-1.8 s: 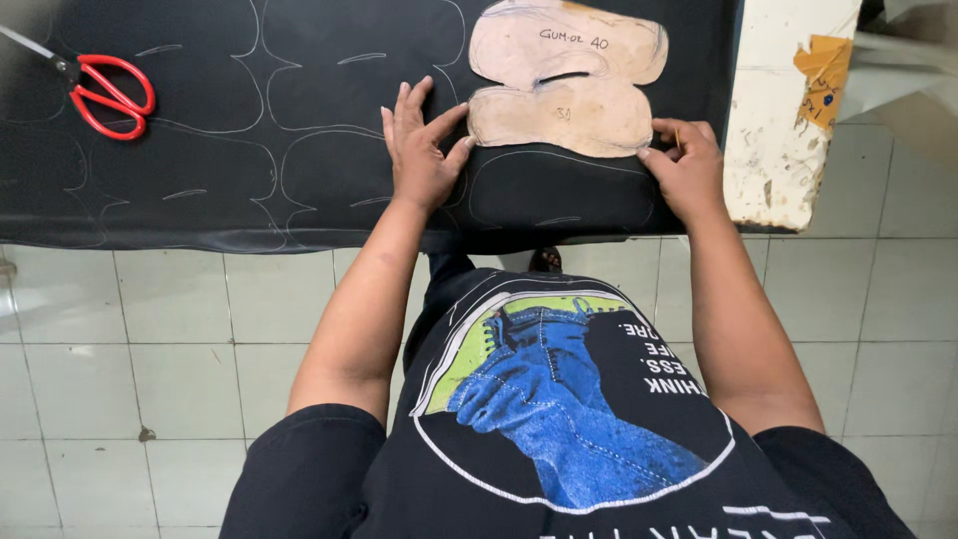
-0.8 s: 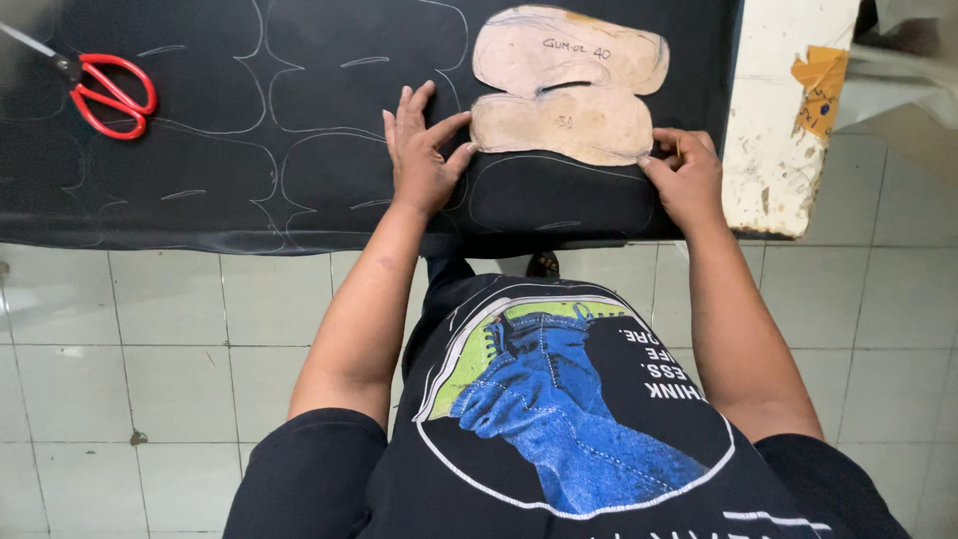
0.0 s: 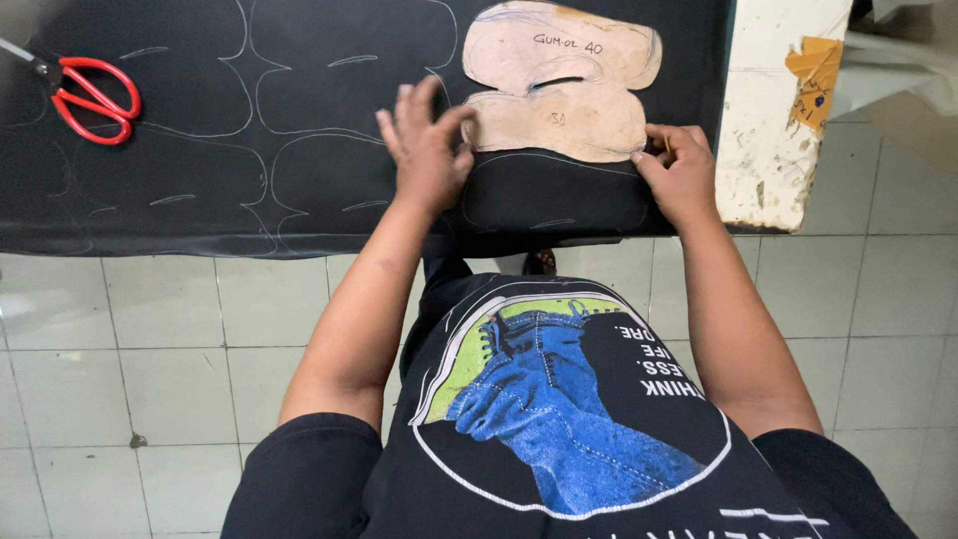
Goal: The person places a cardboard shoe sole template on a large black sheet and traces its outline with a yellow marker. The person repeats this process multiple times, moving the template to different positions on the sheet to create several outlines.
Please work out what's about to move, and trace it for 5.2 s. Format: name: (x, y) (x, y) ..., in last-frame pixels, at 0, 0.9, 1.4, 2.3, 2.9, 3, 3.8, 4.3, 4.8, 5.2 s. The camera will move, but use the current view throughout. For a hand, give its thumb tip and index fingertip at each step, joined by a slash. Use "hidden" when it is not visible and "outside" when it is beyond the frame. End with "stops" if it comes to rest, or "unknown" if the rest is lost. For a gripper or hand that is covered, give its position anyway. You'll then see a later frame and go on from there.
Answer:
tan cardboard shoe template: (558, 82) (576, 80) (581, 83) (575, 89) (573, 90) (574, 90) (580, 91) (585, 92) (579, 91) (576, 89)
thin yellow marker: hidden hidden hidden (603, 2) (680, 86) (660, 94) (572, 153) (574, 121) (577, 90) (624, 80)
left hand: (469, 150)/(474, 124) (567, 181)/(577, 161) (575, 162)/(579, 141) (563, 176)/(578, 146) (551, 181)/(574, 141) (549, 182)/(574, 142) (567, 107)/(562, 130) (567, 140)/(576, 122) (539, 161)/(564, 134) (541, 161)/(559, 133)
right hand: (637, 158)/(650, 131) (471, 129)/(475, 126) (512, 83)/(516, 80) outside (676, 82)/(678, 80) (658, 93)/(658, 91) (571, 159)/(570, 151) (540, 160)/(539, 156) (584, 84)/(580, 87) (620, 77)/(620, 77)

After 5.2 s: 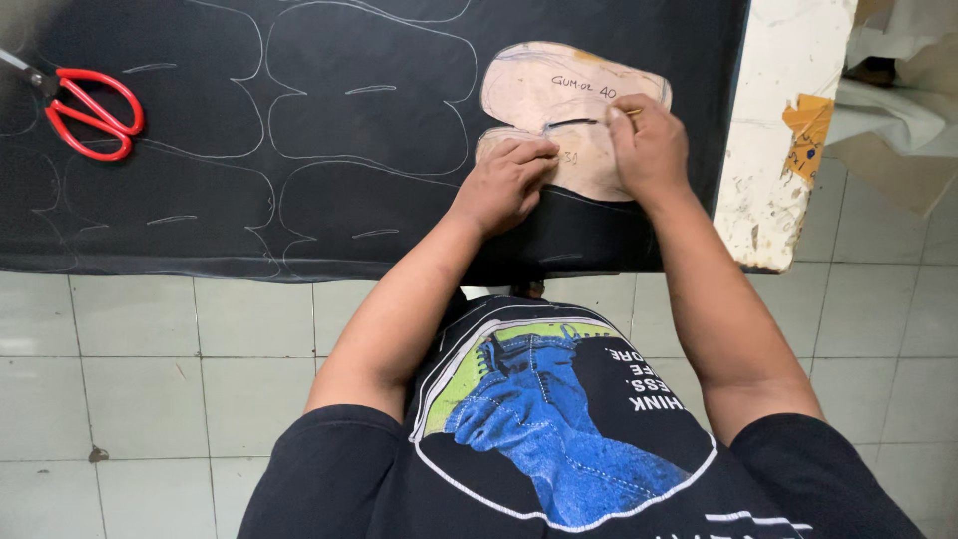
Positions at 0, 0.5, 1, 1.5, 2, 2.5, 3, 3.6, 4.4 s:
tan cardboard shoe template: (573, 121) (569, 124) (566, 123) (570, 126) outside stops
thin yellow marker: (618, 115) (574, 122) (574, 122) (663, 158) (679, 101) (695, 45) stops
left hand: (537, 188)/(556, 162) (532, 200)/(550, 162) (529, 197)/(546, 161) (533, 202)/(554, 164) (495, 50)/(483, 1) (487, 44)/(480, 21) (488, 45)/(480, 20) (488, 45)/(481, 22) (590, 59)/(594, 45)
right hand: (615, 113)/(614, 111) (581, 121)/(576, 117) (587, 124)/(588, 119) (662, 157)/(653, 163) (666, 32)/(681, 22) (657, 59)/(672, 33) stops

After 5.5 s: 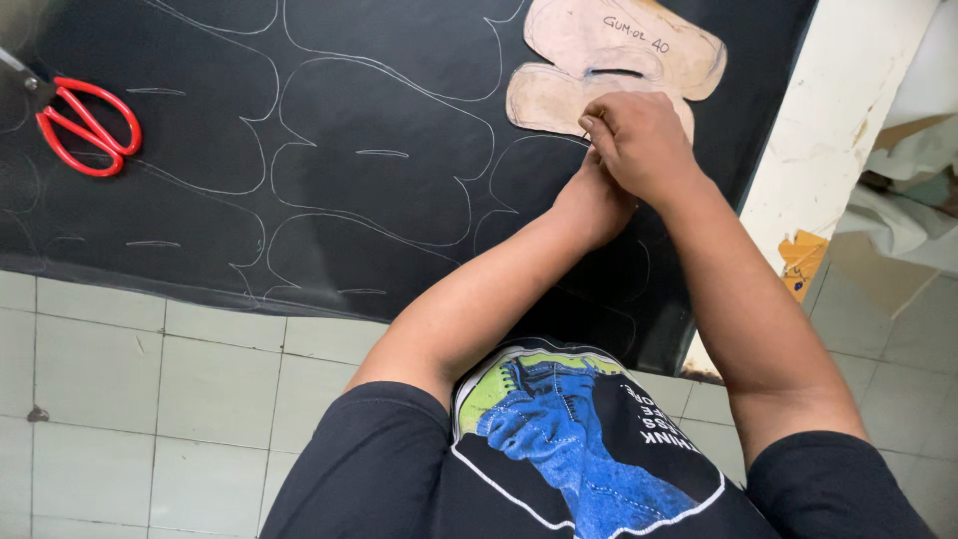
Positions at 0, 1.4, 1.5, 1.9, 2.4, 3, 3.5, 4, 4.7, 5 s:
thin yellow marker: (590, 132) outside outside (732, 26) (695, 96) (676, 165) (623, 123) (614, 69) (654, 69) (616, 72)
left hand: (633, 192)/(641, 166) (621, 204)/(614, 162) (623, 199)/(615, 161) (618, 208)/(615, 150) (615, 211)/(615, 151) (640, 98)/(617, 125) (627, 106)/(618, 132) (608, 149)/(620, 140) stops
right hand: (583, 121)/(589, 121) outside outside (731, 18)/(730, 22) (699, 85)/(700, 87) (672, 163)/(674, 162) (618, 126)/(616, 125) (629, 58)/(622, 61) (655, 63)/(652, 64) (627, 64)/(623, 63)

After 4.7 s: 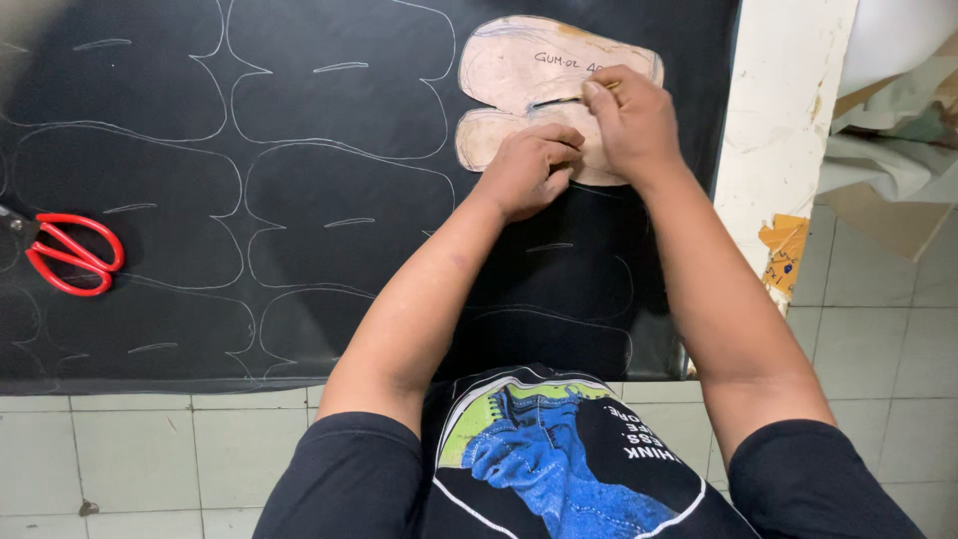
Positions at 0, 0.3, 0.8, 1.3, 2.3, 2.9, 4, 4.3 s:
tan cardboard shoe template: (558, 100) (557, 100) (554, 99) (492, 181) (404, 236) (404, 237) (402, 250) (398, 248)
thin yellow marker: (594, 91) (558, 101) hidden hidden (649, 279) (661, 220) (669, 176) (672, 155)
left hand: (567, 172)/(578, 163) (562, 173)/(576, 162) (488, 138)/(477, 104) (431, 217)/(423, 198) (380, 304)/(365, 302) (379, 310)/(364, 307) (374, 328)/(362, 325) (367, 325)/(358, 322)
right hand: (593, 87)/(592, 87) (566, 93)/(563, 91) (656, 141)/(644, 147) (670, 204)/(646, 205) (646, 275)/(634, 273) (659, 215)/(651, 211) (662, 163)/(649, 169) (664, 144)/(655, 145)

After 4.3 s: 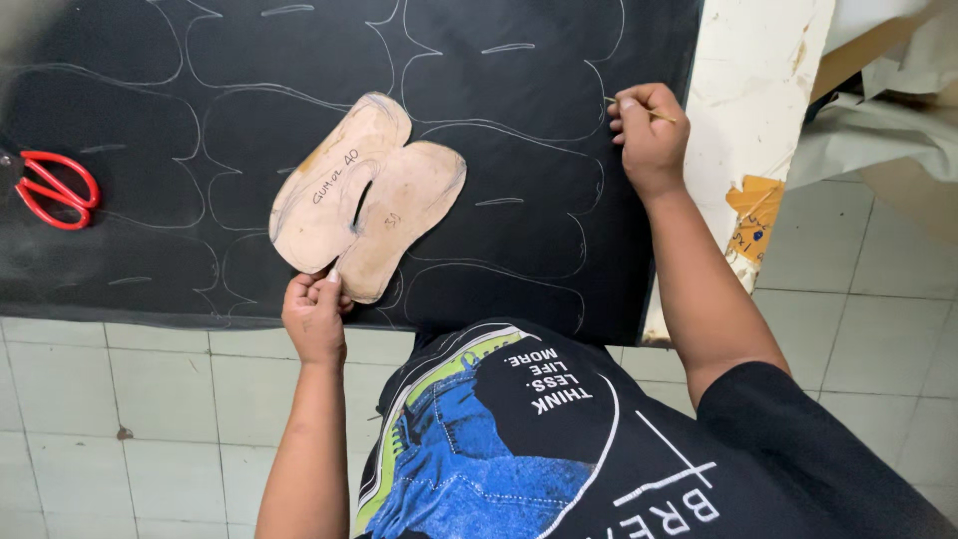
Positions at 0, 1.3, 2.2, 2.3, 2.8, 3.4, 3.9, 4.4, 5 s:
tan cardboard shoe template: (365, 201) (368, 202) (322, 341) (323, 342) (329, 335) (300, 340) (196, 371) (170, 383) (163, 386)
thin yellow marker: (638, 109) (644, 54) (419, 56) (422, 61) outside (417, 124) (440, 140) (432, 213) (439, 225)
left hand: (332, 273)/(325, 271) (339, 275)/(329, 270) (329, 416)/(326, 413) (328, 419)/(326, 417) (340, 409)/(337, 403) (308, 410)/(300, 390) (200, 440)/(194, 411) (154, 455)/(151, 416) (143, 458)/(143, 417)
right hand: (630, 97)/(620, 98) (648, 39)/(637, 42) (410, 54)/(401, 54) (415, 55)/(406, 58) outside (423, 120)/(417, 121) (434, 134)/(430, 133) (433, 207)/(427, 205) (434, 213)/(429, 215)

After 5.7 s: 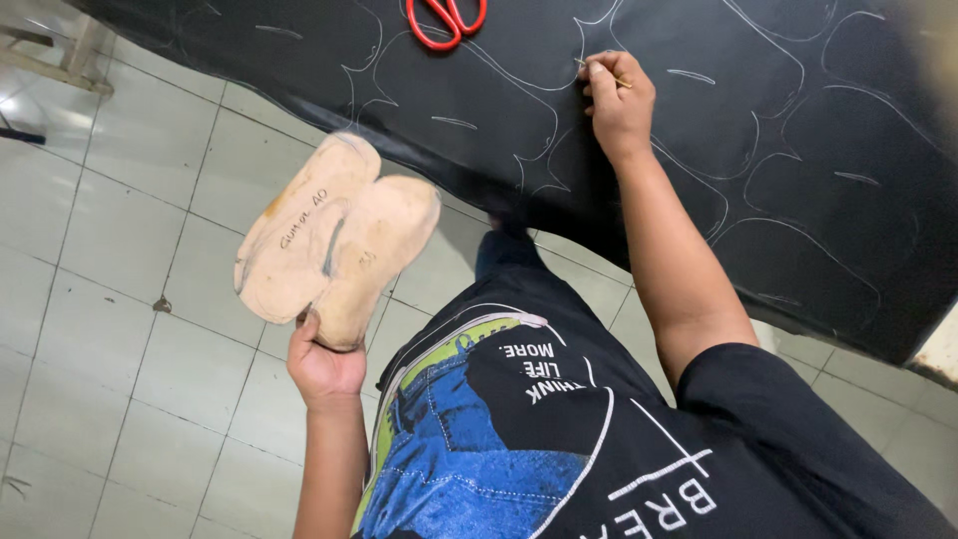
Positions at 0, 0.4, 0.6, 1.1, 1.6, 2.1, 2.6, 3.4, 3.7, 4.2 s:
tan cardboard shoe template: (335, 243) (306, 80) outside outside outside outside (285, 1) (297, 3) stops
thin yellow marker: (605, 73) (619, 59) (637, 32) (624, 46) outside outside outside outside outside outside
left hand: (312, 316)/(304, 281) (275, 164)/(273, 132) (245, 60)/(248, 41) (247, 50)/(250, 40) (242, 48)/(253, 42) (239, 54)/(251, 51) (235, 52)/(249, 53) (244, 55)/(256, 57) (247, 60)/(259, 62) (247, 56)/(257, 54)
right hand: (596, 65)/(589, 66) (626, 58)/(617, 56) (638, 21)/(632, 19) (629, 40)/(620, 39) outside outside outside outside outside outside

